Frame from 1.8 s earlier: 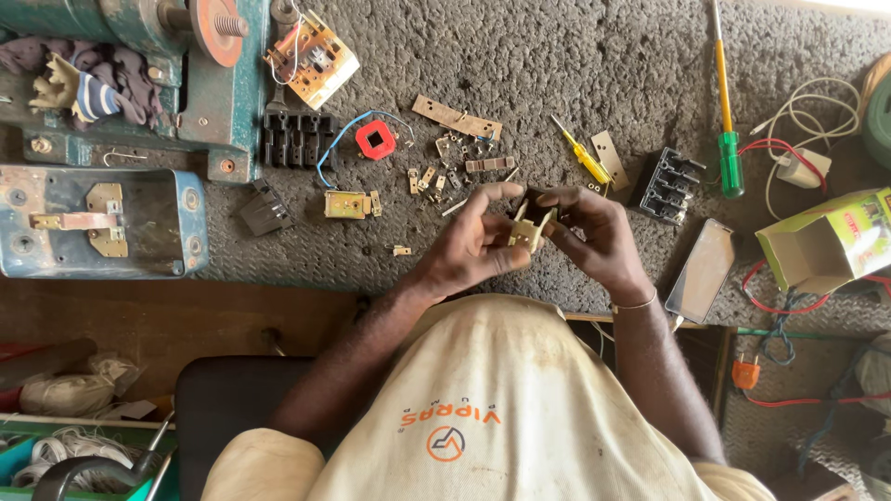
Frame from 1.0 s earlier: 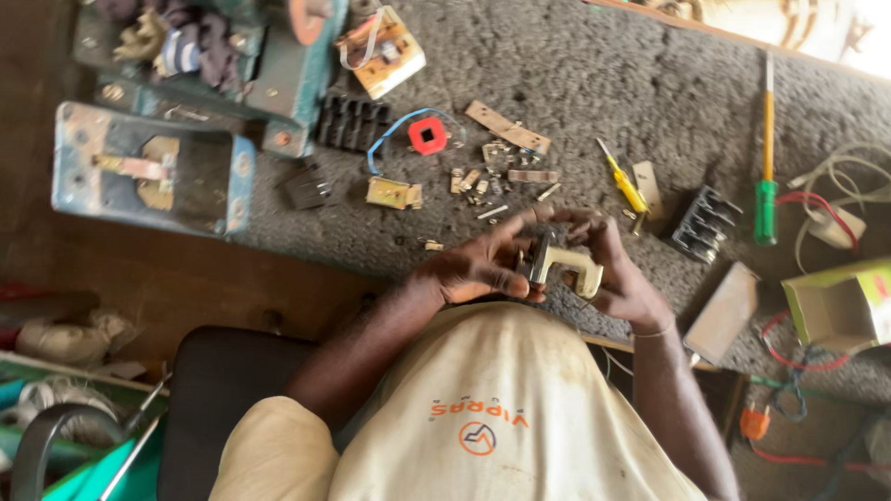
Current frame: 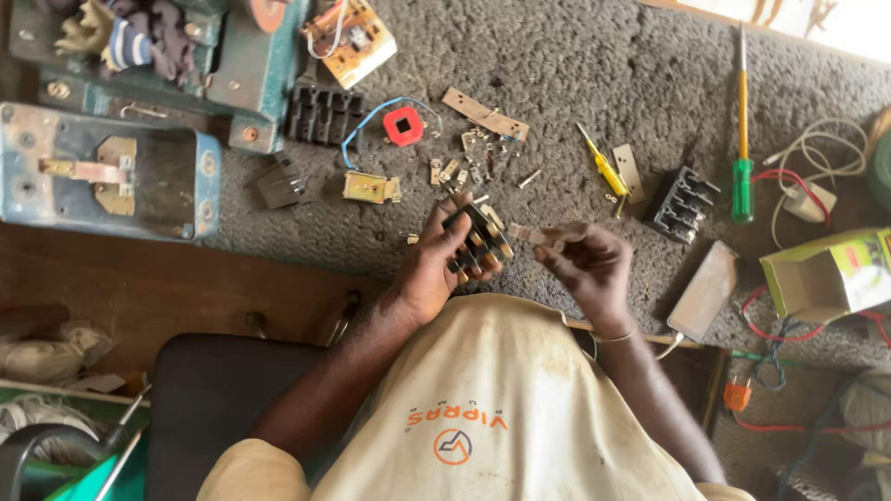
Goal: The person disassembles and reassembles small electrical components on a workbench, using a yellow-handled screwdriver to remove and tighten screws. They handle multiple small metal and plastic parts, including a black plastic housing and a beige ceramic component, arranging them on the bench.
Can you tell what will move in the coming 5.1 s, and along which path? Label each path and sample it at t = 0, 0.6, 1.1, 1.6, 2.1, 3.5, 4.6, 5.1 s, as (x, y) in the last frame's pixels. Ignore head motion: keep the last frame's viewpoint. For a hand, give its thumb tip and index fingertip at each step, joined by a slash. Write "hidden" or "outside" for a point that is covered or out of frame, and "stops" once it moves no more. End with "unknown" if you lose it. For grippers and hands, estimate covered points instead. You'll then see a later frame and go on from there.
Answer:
black contact block with brass arms: (477, 239) (519, 195) (523, 202) (528, 204) (444, 229) (467, 233) (494, 209) (504, 214)
small flat metal strip: (535, 237) (517, 243) (517, 240) (516, 243) (516, 245) (567, 233) (553, 231) (561, 238)
left hand: (458, 221)/(468, 205) (480, 227)/(503, 198) (493, 225)/(497, 202) (493, 225)/(512, 193) (446, 222)/(457, 208) (503, 236)/(511, 217) (534, 279)/(529, 225) (536, 284)/(532, 230)
right hand: (547, 245)/(552, 238) (512, 246)/(520, 234) (509, 259)/(516, 243) (524, 252)/(531, 236) (506, 241)/(508, 221) (561, 244)/(576, 236) (557, 236)/(565, 227) (562, 245)/(574, 237)

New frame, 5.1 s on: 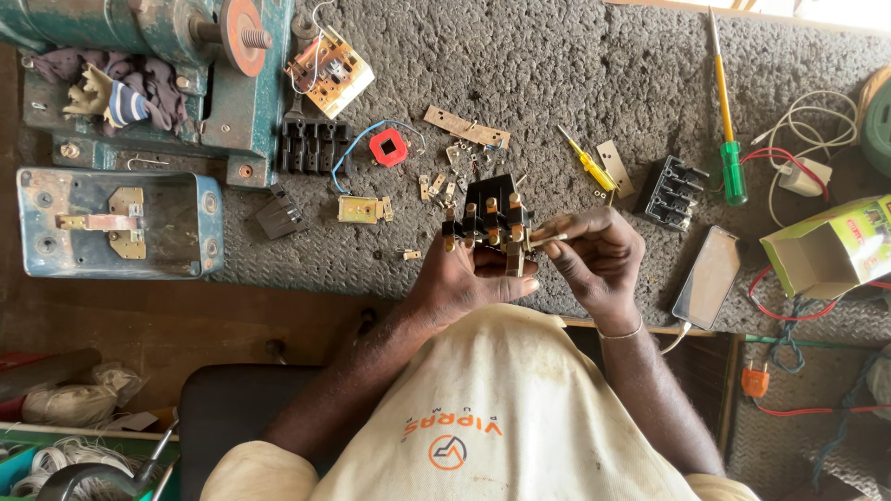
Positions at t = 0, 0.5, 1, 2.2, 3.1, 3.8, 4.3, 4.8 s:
black contact block with brass arms: (491, 220) (495, 224) (505, 217) (572, 204) (574, 190) (575, 194) (568, 201) (579, 205)
left hand: (528, 287)/(521, 233) (534, 289)/(523, 245) (537, 280)/(521, 246) (564, 251)/(555, 215) (567, 242)/(558, 210) (567, 252)/(556, 213) (557, 251)/(555, 221) (570, 258)/(557, 204)
right hand: (551, 246)/(563, 238) (551, 244)/(552, 242) (548, 235)/(551, 238) (573, 228)/(569, 229) (571, 220)/(565, 220) (569, 222)/(561, 228) (572, 214)/(570, 191) (577, 211)/(572, 202)

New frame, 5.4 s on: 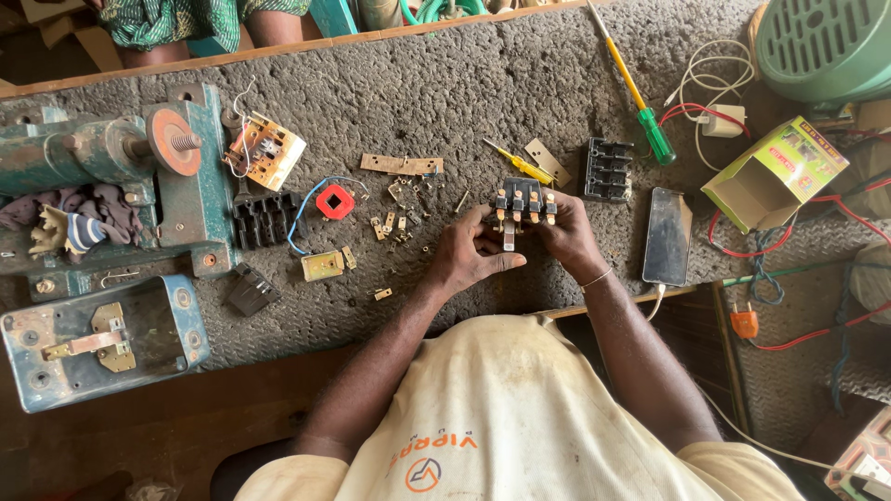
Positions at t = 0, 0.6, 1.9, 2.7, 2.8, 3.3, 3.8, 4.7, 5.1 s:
black contact block with brass arms: (522, 205) (476, 216) (262, 356) (371, 291) (392, 283) (419, 275) (431, 271) (440, 274) (448, 273)
small flat metal strip: hidden hidden (284, 321) (404, 269) (428, 265) (456, 263) (467, 259) hidden hidden
brass cover with red label: (323, 264) (323, 264) (323, 264) (487, 211) (483, 216) (509, 215) (519, 229) (465, 260) (469, 259)
brass U-shaped bracket: hidden hidden hidden (502, 229) (501, 236) (503, 229) (486, 235) (487, 217) (487, 217)
left hand: (521, 262)/(498, 211) (467, 272)/(450, 189) (280, 362)/(251, 344) (384, 309)/(366, 274) (404, 301)/(388, 266) (430, 297)/(416, 260) (440, 294)/(427, 248) (447, 280)/(455, 237) (449, 284)/(450, 245)
right hand: (521, 214)/(514, 205) (512, 214)/(501, 203) (342, 257)/(322, 240) (487, 232)/(480, 196) (491, 239)/(482, 194) (508, 232)/(518, 199) (522, 256)/(520, 211) (461, 278)/(475, 262) (494, 245)/(491, 237)

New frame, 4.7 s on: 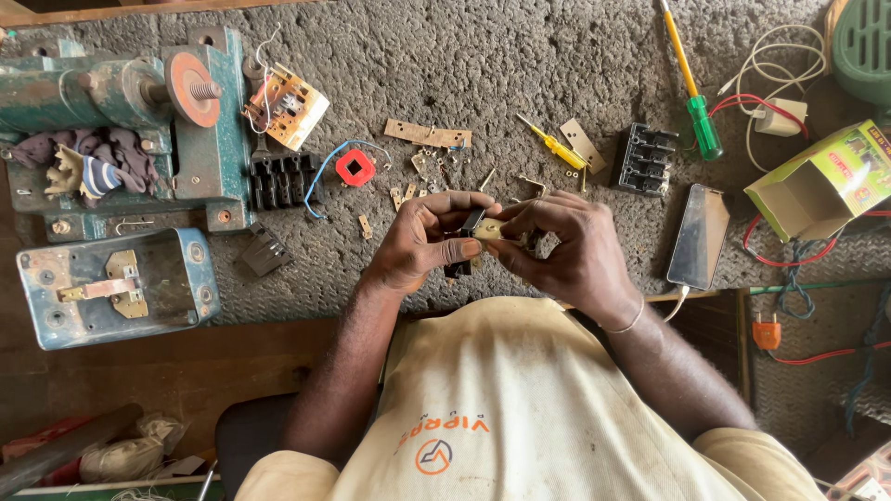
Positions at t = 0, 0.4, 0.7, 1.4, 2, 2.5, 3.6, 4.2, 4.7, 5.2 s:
black contact block with brass arms: (468, 242) (475, 242) (455, 233) (459, 226) (470, 226) (464, 224) (469, 234) (471, 240) (472, 242) (478, 243)
brass cover with red label: (493, 230) (496, 229) (466, 219) (476, 218) (489, 220) (487, 219) (496, 230) (502, 239) (505, 243) (509, 244)
brass U-shaped bracket: (530, 188) (530, 188) (534, 196) (598, 185) (595, 194) (555, 208) (524, 235) (526, 241) (528, 246) (534, 246)
left hand: (475, 249)/(486, 204) (476, 253)/(480, 213) (449, 245)/(452, 202) (461, 245)/(460, 201) (472, 248)/(473, 204) (475, 243)/(471, 201) (481, 256)/(480, 216) (485, 263)/(486, 219) (484, 264)/(491, 224) (488, 263)/(498, 223)
right hand: (491, 248)/(507, 233) (529, 217)/(525, 208) (541, 200)/(543, 169) (620, 209)/(614, 166) (619, 197)/(622, 166) (542, 205)/(548, 191) (525, 260)/(522, 218) (530, 266)/(526, 222) (529, 272)/(532, 233) (533, 270)/(538, 233)

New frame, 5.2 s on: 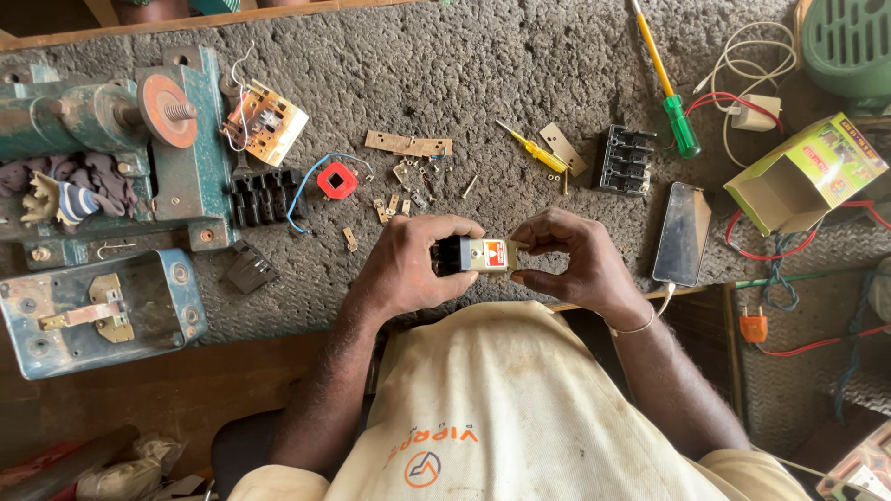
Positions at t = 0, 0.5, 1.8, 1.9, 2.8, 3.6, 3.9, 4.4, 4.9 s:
brass cover with red label: (489, 255) (488, 243) (467, 247) (468, 252) (470, 260) (470, 260) (470, 260) (470, 260) (481, 261)
brass U-shaped bracket: (514, 255) (516, 246) (489, 245) (489, 248) (493, 256) stops
thin metal pin: hidden hidden hidden hidden hidden hidden hidden (387, 210) (540, 217)
left hand: (469, 275)/(477, 234) (473, 271)/(474, 227) (455, 269)/(448, 229) (455, 271)/(448, 230) (351, 258)/(341, 247) (356, 258)/(346, 247) (357, 259)/(346, 248) (366, 259)/(355, 244) (483, 279)/(495, 240)
right hand: (515, 279)/(518, 241) (520, 268)/(523, 231) (513, 240)/(509, 204) (512, 209)/(503, 190) (407, 227)/(404, 231) (393, 228)/(399, 219) (404, 227)/(407, 218) (397, 213)/(392, 208) (547, 220)/(543, 209)

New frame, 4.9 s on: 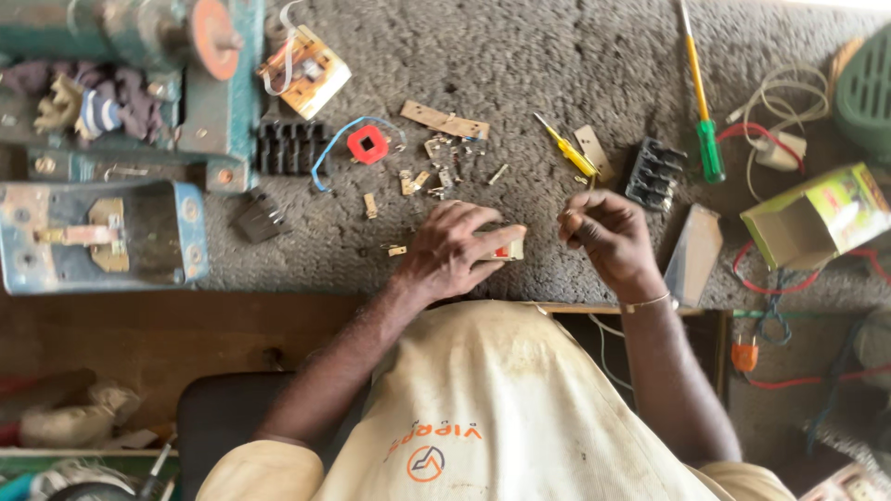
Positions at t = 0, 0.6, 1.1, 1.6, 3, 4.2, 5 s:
black contact block with brass arms: (490, 246) (495, 220) (506, 227) (517, 244) (523, 239) (517, 219) (512, 227)
brass cover with red label: (504, 249) (505, 216) (516, 221) (532, 239) (535, 234) (526, 209) (521, 217)
brass U-shaped bracket: (518, 249) (530, 219) (544, 227) (561, 239) (557, 229) (552, 204) (549, 209)
thin metal pin: (569, 214) (571, 234) (561, 239) (572, 242) (562, 241) (551, 221) (547, 224)
left hand: (502, 267)/(522, 230) (519, 237)/(527, 190) (534, 251)/(538, 192) (540, 267)/(563, 207) (536, 253)/(561, 202) (546, 228)/(542, 168) (540, 227)/(530, 177)
right hand: (577, 218)/(573, 207) (559, 236)/(560, 226) (571, 239)/(570, 229) (578, 250)/(579, 239) (560, 249)/(581, 231) (566, 231)/(602, 222) (559, 226)/(602, 217)

